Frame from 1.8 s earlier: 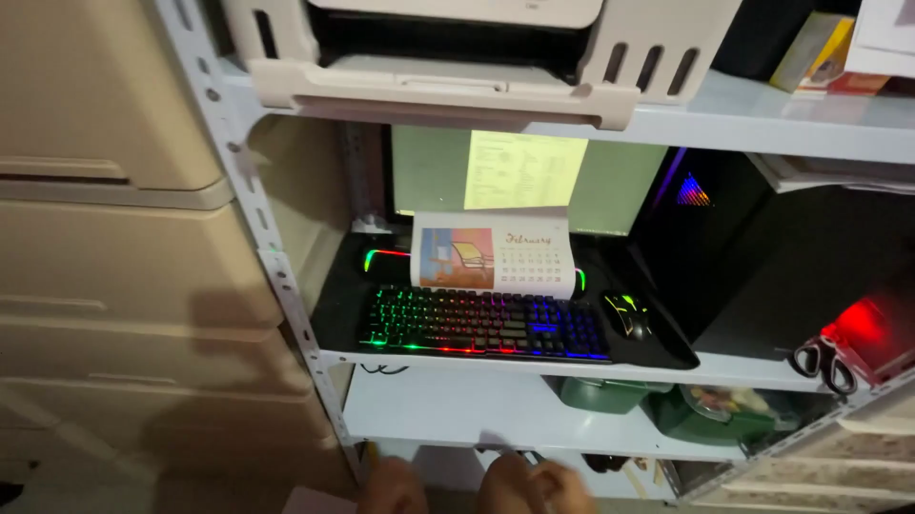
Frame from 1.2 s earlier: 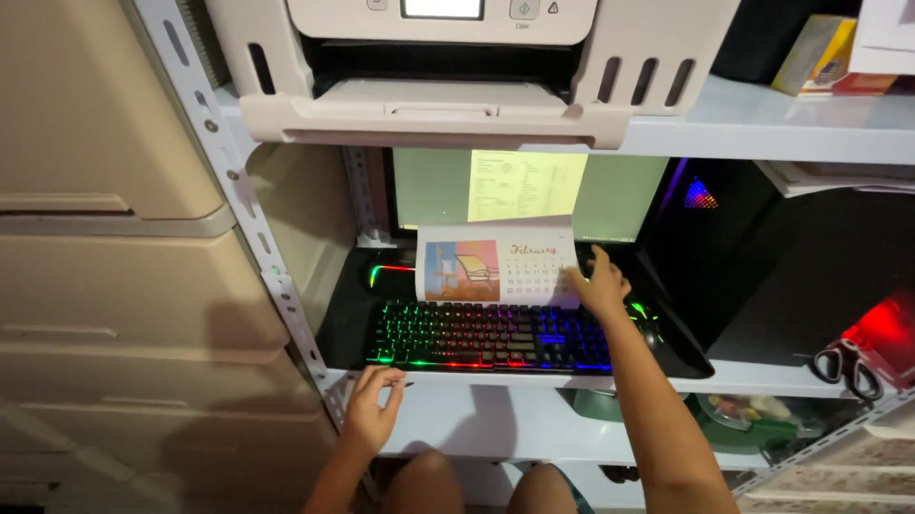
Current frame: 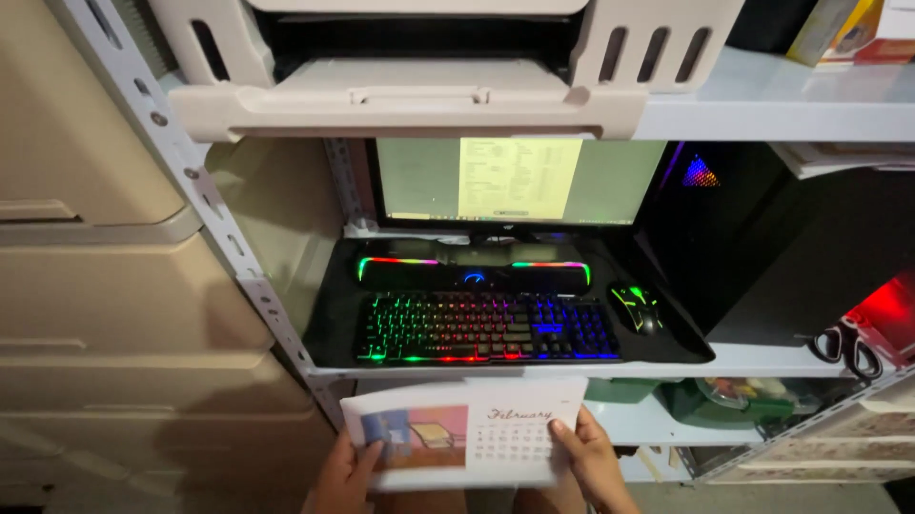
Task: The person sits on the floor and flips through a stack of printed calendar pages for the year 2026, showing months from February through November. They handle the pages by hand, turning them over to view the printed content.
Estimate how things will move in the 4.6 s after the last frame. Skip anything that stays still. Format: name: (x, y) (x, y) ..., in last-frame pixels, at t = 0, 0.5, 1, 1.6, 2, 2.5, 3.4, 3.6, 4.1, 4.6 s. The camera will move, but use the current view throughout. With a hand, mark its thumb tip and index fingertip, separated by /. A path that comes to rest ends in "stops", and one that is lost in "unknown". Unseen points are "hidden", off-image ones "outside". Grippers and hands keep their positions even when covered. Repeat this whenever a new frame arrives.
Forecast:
stack of printed calendar pages: (466, 433) (452, 472) (453, 471) (494, 410) (508, 396) (512, 395) (503, 401) stops
left hand: (377, 441)/(371, 420) (387, 490)/(374, 457) unknown
right hand: (556, 420)/(561, 410) (525, 465)/(515, 437) (516, 473)/(513, 462) (565, 445)/(561, 428) (577, 437)/(572, 417) (583, 435)/(574, 411) (576, 440)/(567, 415) stops

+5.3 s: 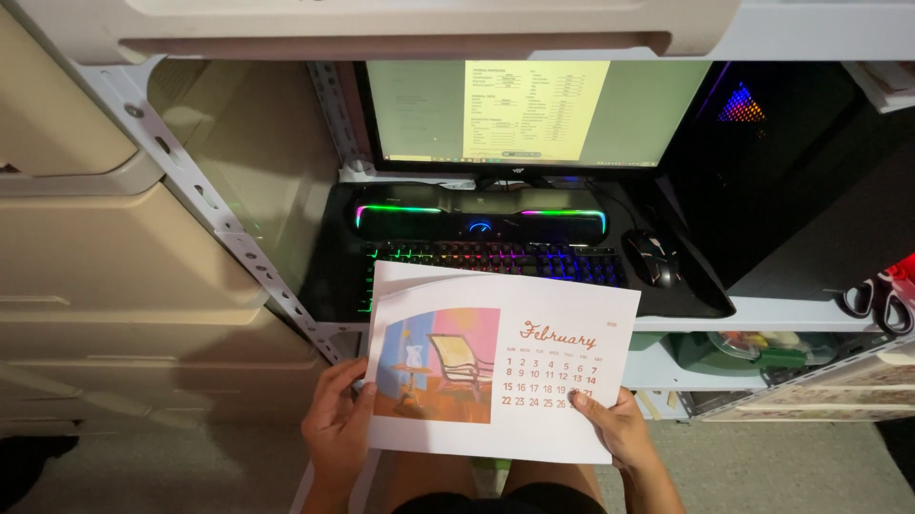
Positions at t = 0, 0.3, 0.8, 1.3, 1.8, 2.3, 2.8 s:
left hand: (371, 388)/(365, 364) (371, 390)/(360, 358) (375, 390)/(370, 371) (366, 393)/(371, 382) (363, 393)/(371, 383) (370, 395)/(369, 379) (383, 404)/(377, 374)

